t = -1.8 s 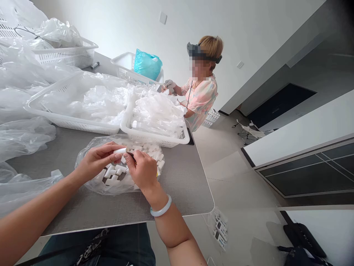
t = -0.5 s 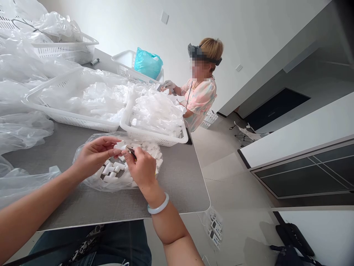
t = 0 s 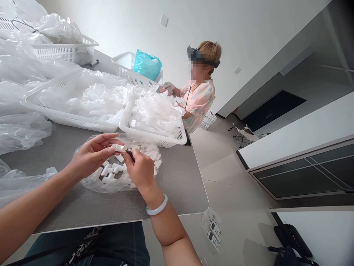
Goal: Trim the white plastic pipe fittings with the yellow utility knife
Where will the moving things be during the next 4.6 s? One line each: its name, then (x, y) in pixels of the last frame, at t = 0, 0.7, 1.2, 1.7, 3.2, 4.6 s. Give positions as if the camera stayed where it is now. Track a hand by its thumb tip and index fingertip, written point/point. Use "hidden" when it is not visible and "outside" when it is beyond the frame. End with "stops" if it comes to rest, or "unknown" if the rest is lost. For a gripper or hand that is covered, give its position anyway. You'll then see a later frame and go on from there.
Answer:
white plastic pipe fitting: (118, 148) (120, 149) (118, 150) (119, 152) (119, 149) (123, 153)
left hand: (115, 148)/(118, 139) (120, 154)/(123, 145) (118, 152)/(123, 149) (119, 153)/(124, 151) (115, 146)/(118, 145) (121, 158)/(124, 148)

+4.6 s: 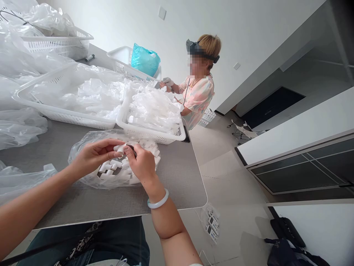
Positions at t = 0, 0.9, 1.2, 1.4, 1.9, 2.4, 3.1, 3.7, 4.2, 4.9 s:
left hand: (118, 154)/(122, 144) (111, 140)/(117, 146) (113, 144)/(117, 145) (116, 148)/(119, 143) (118, 151)/(123, 142) (117, 150)/(122, 146) (114, 146)/(121, 139) (116, 148)/(121, 142) (115, 144)/(122, 146) (116, 148)/(122, 150)
right hand: (124, 148)/(131, 158) (115, 153)/(128, 161) (118, 153)/(129, 160) (121, 152)/(129, 158) (122, 150)/(129, 158) (119, 150)/(128, 160) (122, 148)/(128, 156) (121, 149)/(128, 159) (120, 149)/(130, 158) (118, 150)/(129, 159)

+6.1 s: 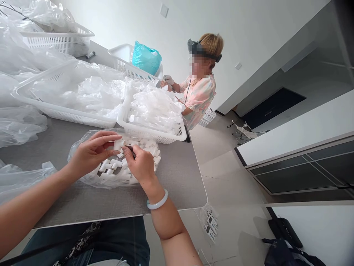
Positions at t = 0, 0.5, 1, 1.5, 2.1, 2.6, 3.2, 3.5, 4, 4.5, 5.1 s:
left hand: (117, 150)/(123, 139) (117, 150)/(122, 137) (117, 147)/(125, 144) (116, 147)/(126, 148) (114, 144)/(122, 142) (115, 145)/(122, 138) (118, 148)/(119, 138) (117, 150)/(121, 142) (116, 149)/(123, 144) (117, 150)/(123, 139) (114, 144)/(123, 139)

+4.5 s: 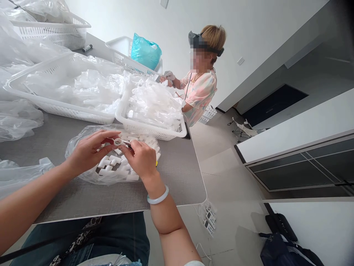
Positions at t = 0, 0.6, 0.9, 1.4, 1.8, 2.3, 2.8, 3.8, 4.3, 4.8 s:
yellow utility knife: (141, 153) (137, 154) (137, 155) (139, 156) (139, 156) (140, 155) (139, 155) (139, 156) (161, 157) (159, 163)
left hand: (115, 146)/(121, 135) (112, 140)/(122, 135) (112, 140)/(123, 137) (114, 138)/(122, 144) (115, 138)/(122, 145) (115, 138)/(123, 144) (116, 141)/(128, 144) (117, 146)/(120, 143) (120, 145)/(122, 141) (120, 139)/(118, 145)
right hand: (117, 146)/(129, 153) (116, 147)/(129, 153) (112, 150)/(128, 154) (111, 150)/(126, 155) (110, 152)/(126, 155) (110, 152)/(126, 157) (114, 150)/(126, 155) (115, 148)/(127, 156) (151, 142)/(148, 145) (118, 143)/(118, 142)

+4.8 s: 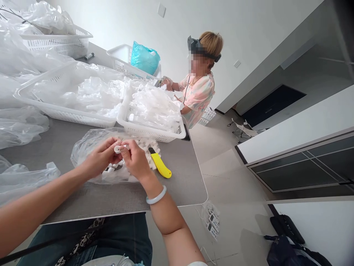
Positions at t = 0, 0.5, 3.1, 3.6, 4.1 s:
small translucent plastic bag: hidden hidden (104, 91) (89, 103) (82, 108)
left hand: (122, 142)/(120, 147) (123, 142)/(119, 148) (79, 78)/(74, 72) (88, 78)/(96, 91) (69, 72)/(84, 87)
right hand: (120, 145)/(119, 144) (121, 147)/(111, 140) (128, 81)/(128, 85) (91, 94)/(89, 85) (92, 109)/(90, 103)

